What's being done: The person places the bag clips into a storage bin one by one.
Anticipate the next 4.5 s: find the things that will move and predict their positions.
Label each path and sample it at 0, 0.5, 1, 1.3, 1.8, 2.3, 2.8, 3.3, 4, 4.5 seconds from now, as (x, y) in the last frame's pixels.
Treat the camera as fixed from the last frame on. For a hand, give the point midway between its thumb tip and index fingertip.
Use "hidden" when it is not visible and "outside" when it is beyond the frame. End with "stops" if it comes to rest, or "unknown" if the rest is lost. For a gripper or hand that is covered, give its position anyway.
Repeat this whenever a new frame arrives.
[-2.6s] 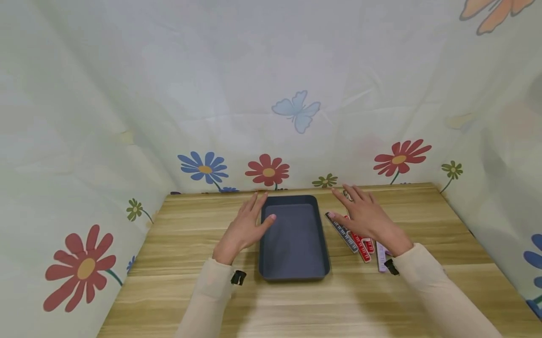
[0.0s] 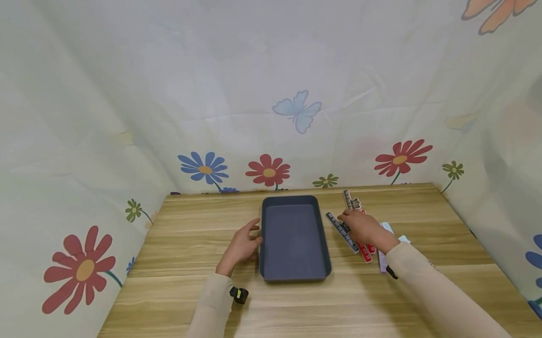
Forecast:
black bag clip: (343, 231) (343, 231) (339, 230) (337, 229) (337, 226) (334, 220) (323, 215) (311, 210) (297, 208) (286, 217)
right hand: (338, 222) (338, 223) (334, 224) (332, 224) (333, 221) (330, 216) (319, 211) (307, 206) (294, 205) (283, 214)

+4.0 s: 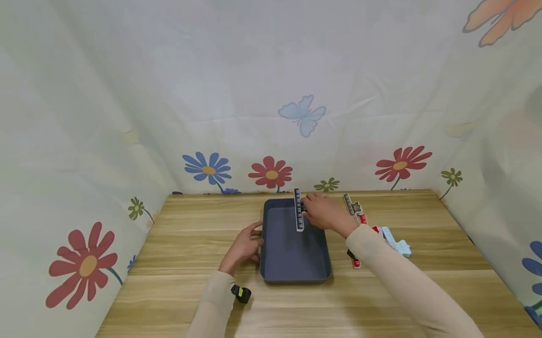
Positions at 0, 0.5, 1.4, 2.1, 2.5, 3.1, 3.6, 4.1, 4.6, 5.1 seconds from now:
black bag clip: (300, 209) (289, 219) (278, 227) stops
right hand: (296, 206) (285, 216) (275, 222) (269, 223) (270, 221) (271, 216) (277, 211) (293, 208) (311, 210) (329, 213)

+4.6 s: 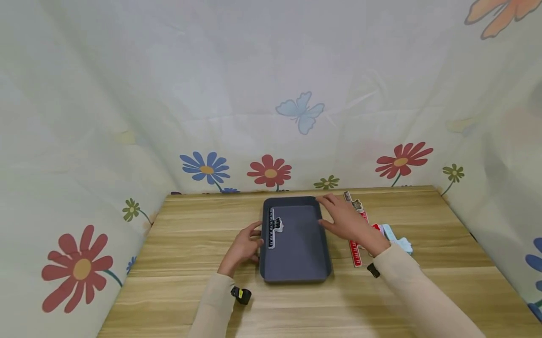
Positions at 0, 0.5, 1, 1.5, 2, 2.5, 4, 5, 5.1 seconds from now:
red bag clip: (355, 249) (355, 249) (355, 249) (355, 249) (353, 245) (351, 243) (342, 221) (333, 214) (333, 213)
right hand: (310, 209) (329, 212) (343, 222) (349, 235) (349, 237) (349, 235) (339, 215) (327, 207) (326, 205)

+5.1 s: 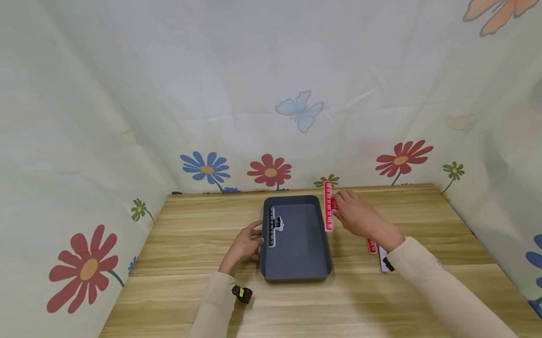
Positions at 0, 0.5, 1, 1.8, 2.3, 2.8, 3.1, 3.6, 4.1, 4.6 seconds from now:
red bag clip: (330, 206) (320, 203) (309, 203) (297, 212) (292, 219) (291, 221) (289, 224) stops
right hand: (326, 204) (317, 201) (305, 200) (294, 210) (289, 214) (288, 216) (286, 219) (281, 221) (281, 218) (281, 217)

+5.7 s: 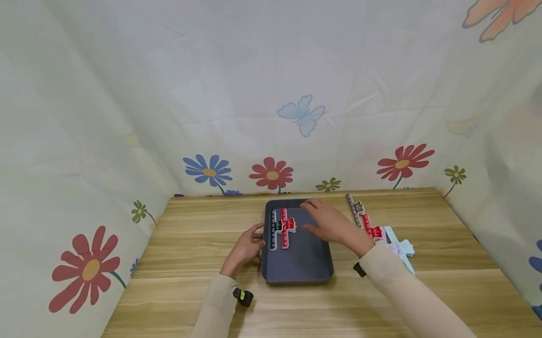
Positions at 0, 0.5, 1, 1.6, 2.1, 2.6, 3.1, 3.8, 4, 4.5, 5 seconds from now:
red bag clip: (371, 232) (371, 232) (371, 232) (371, 232) (371, 232) (360, 232) (360, 229) (356, 230) (357, 230) (357, 222) (351, 216)
right hand: (296, 214) (311, 215) (327, 214) (348, 216) (360, 221) (364, 226) (364, 229) (361, 230) (361, 231) (359, 225) (353, 221)

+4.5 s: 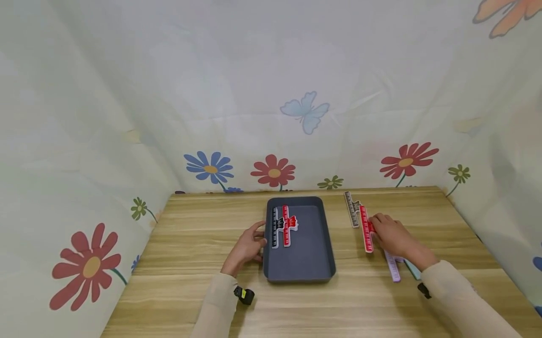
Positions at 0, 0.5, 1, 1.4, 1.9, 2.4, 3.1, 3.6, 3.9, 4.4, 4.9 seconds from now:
red bag clip: (367, 228) (363, 225) (351, 222) (338, 221) (328, 221) (319, 220) (305, 221) (300, 224) (302, 226) stops
right hand: (361, 224) (356, 220) (347, 215) (338, 212) (327, 213) (316, 213) (306, 219) (302, 221) (302, 221) stops

